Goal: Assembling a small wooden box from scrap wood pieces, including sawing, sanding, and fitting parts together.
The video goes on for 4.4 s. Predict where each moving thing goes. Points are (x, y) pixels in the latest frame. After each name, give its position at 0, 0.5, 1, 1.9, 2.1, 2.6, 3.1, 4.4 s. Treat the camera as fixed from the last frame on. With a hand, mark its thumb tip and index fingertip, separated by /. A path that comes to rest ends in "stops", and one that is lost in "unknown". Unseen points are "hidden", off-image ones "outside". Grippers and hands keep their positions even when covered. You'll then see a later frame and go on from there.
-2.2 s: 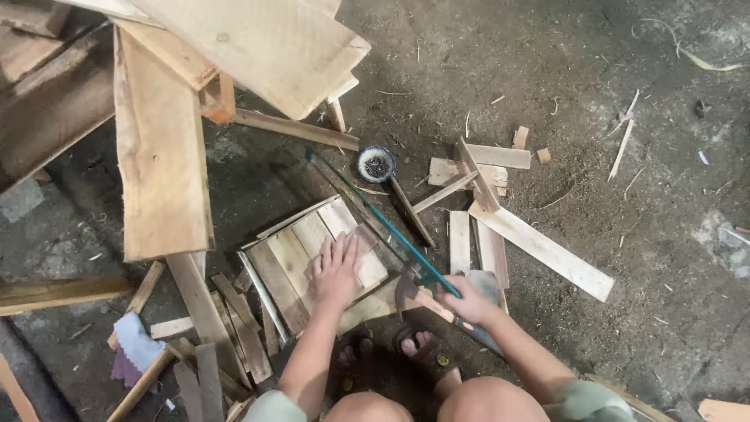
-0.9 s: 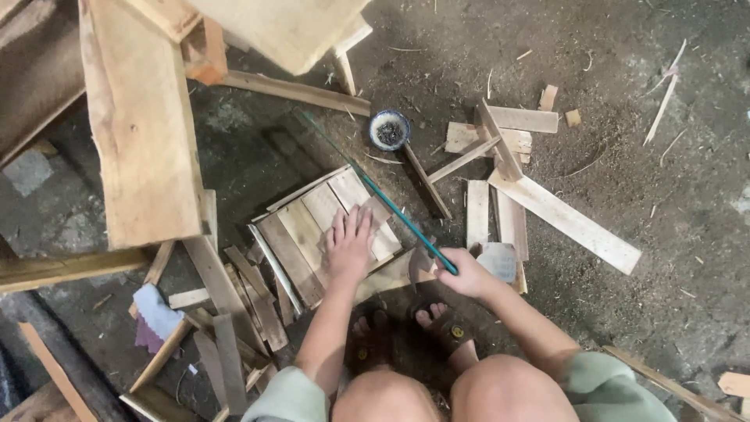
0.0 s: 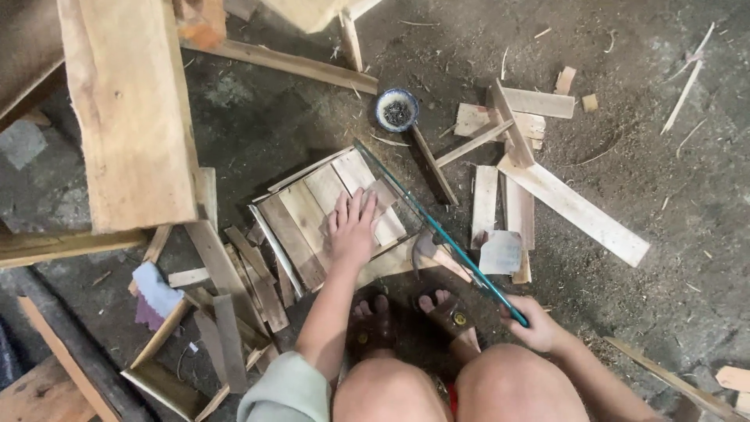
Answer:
teal hacksaw: (443, 234) (412, 202) (406, 196) (438, 230) (396, 189) (414, 198) (445, 232) (395, 185)
right hand: (502, 320)/(509, 323) (467, 284)/(474, 287) (457, 268)/(463, 268) (498, 309)/(502, 311) (452, 262)/(456, 261) (473, 278)/(476, 280) (506, 314)/(512, 318) (453, 264)/(457, 265)

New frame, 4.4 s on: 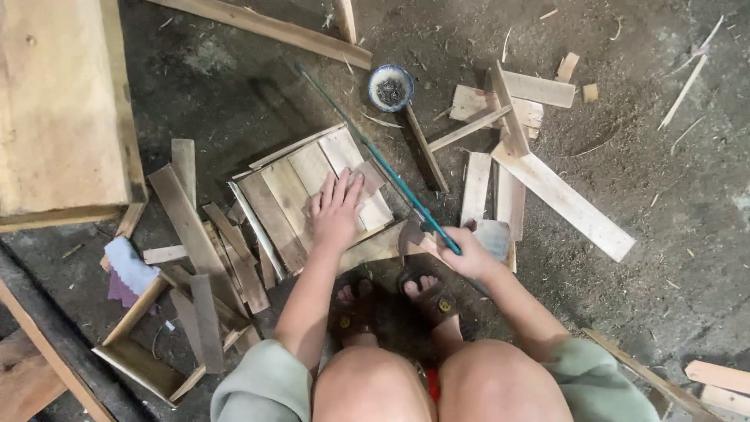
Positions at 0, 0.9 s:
teal hacksaw: (384, 166) (422, 222)
right hand: (440, 250)/(444, 252) (473, 309)/(476, 311)

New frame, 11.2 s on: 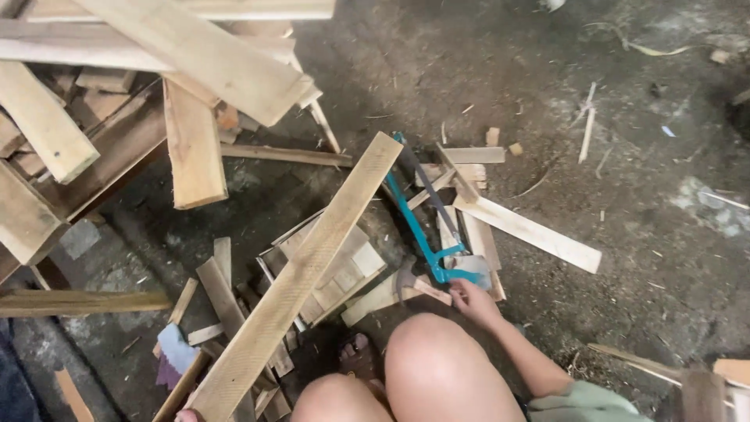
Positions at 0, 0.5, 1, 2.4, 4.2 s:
teal hacksaw: (431, 213) (416, 209) stops
grey sandpaper sheet: (472, 270) (472, 270) (472, 270) (497, 230) (355, 234)
right hand: (452, 293)/(451, 281) (393, 292)/(391, 286) (420, 280)/(418, 282) (518, 229)/(520, 228) (361, 242)/(350, 237)

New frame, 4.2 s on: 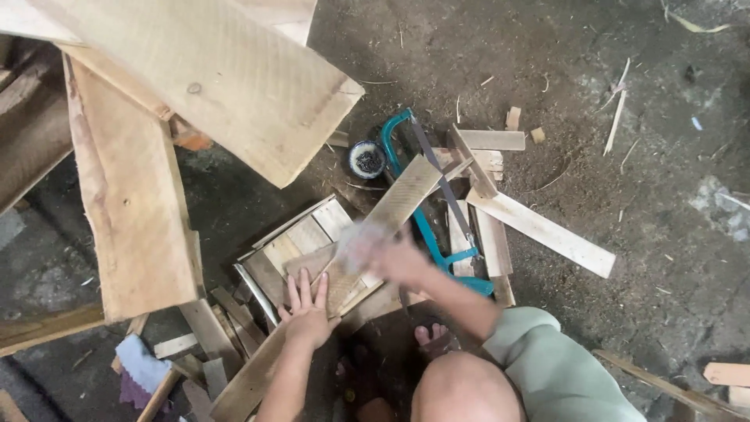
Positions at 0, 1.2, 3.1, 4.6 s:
long wooden plank: (334, 285) (321, 296) (332, 283) (333, 284)
grey sandpaper sheet: (361, 245) (430, 165) (340, 250) (354, 264)
right hand: (371, 257)/(355, 249) (417, 183)/(417, 166) (397, 224)/(374, 210) (354, 294)/(340, 270)

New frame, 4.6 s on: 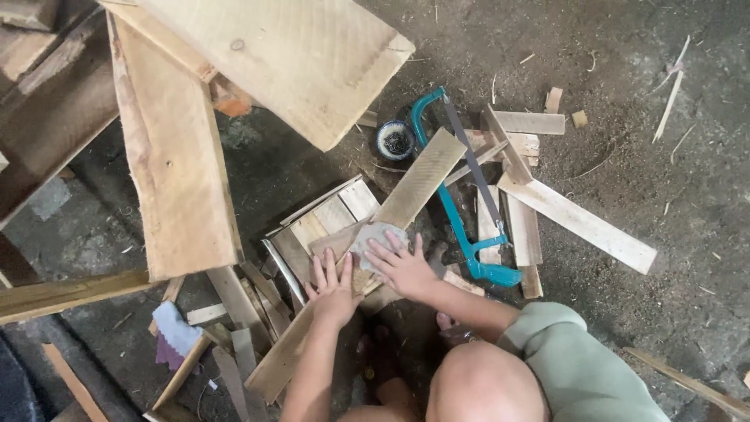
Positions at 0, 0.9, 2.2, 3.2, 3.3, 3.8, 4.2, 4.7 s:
long wooden plank: (357, 264) (409, 203) (450, 189) (452, 189) (453, 188) (449, 194) (449, 196) (422, 218)
grey sandpaper sheet: (379, 245) (444, 166) (376, 246) (388, 242) (425, 196) (432, 195) (390, 235) (388, 234)
left hand: (363, 299)/(350, 255) (338, 324)/(305, 297) (368, 289)/(344, 259) (366, 289)/(344, 258) (367, 289)/(345, 258) (365, 292)/(346, 261) (367, 291)/(348, 261) (326, 306)/(296, 288)
right hand: (377, 274)/(364, 251) (443, 193)/(446, 177) (384, 269)/(375, 251) (412, 255)/(400, 247) (443, 224)/(438, 218) (442, 217)/(431, 204) (398, 262)/(387, 244) (397, 257)/(386, 241)

